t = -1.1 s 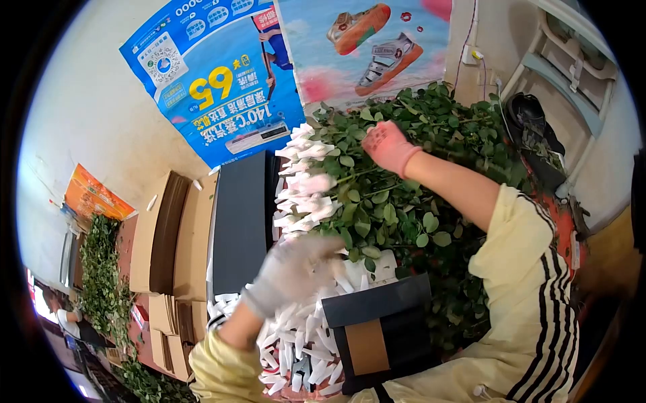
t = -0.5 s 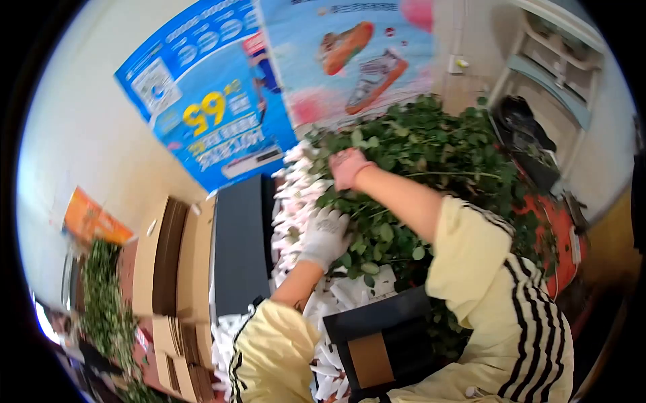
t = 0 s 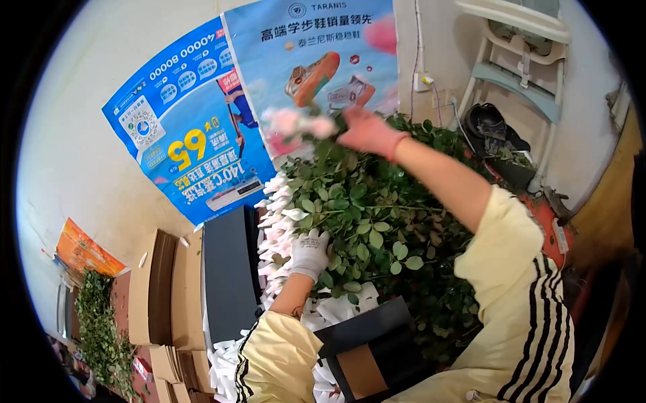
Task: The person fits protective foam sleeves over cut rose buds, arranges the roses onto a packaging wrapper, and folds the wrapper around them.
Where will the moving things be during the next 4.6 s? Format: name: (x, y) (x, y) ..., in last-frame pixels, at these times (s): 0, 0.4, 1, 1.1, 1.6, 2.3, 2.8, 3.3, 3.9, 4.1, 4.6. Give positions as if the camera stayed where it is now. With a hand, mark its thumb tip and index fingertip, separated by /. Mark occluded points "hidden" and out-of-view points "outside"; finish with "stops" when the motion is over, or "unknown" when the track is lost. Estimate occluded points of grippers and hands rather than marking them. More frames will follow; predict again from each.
bunch of pink roses in foam sleeves: (323, 131) (432, 102) (432, 201) (433, 197) (433, 198) (469, 222) (470, 222) (476, 234) (473, 235) (499, 171) (598, 86)
left hand: (329, 248)/(323, 238) (418, 200)/(386, 147) (443, 230)/(439, 230) (448, 226)/(447, 224) (440, 212)/(442, 219) (475, 258)/(471, 216) (478, 256)/(481, 250) (475, 268)/(477, 219) (475, 266)/(472, 214) (473, 261)/(466, 199) (357, 392)/(357, 368)
right hand: (342, 135)/(344, 122) (442, 133)/(438, 105) (429, 220)/(449, 178) (427, 218)/(446, 175) (430, 214)/(445, 171) (477, 203)/(452, 184) (476, 201)/(453, 183) (475, 208)/(456, 194) (474, 207)/(461, 198) (501, 165)/(492, 157) (572, 104)/(568, 101)

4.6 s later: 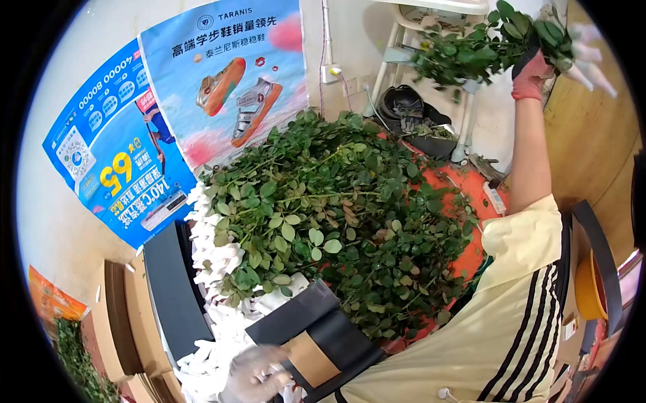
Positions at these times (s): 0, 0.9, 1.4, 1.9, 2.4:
bunch of pink roses in foam sleeves: (510, 45) (323, 349) (320, 347) (317, 345) (330, 344)
single pink rose in foam sleeve: hidden (320, 369) (323, 369) (331, 367) (378, 327)
left hand: (289, 376)/(286, 353) (308, 378)/(299, 361) (299, 377)/(293, 367) (301, 372)/(295, 362) (309, 372)/(301, 356)
right hand: (479, 67)/(474, 65) (351, 355)/(328, 336) (350, 366)/(330, 359) (348, 355)/(330, 345) (394, 324)/(369, 308)

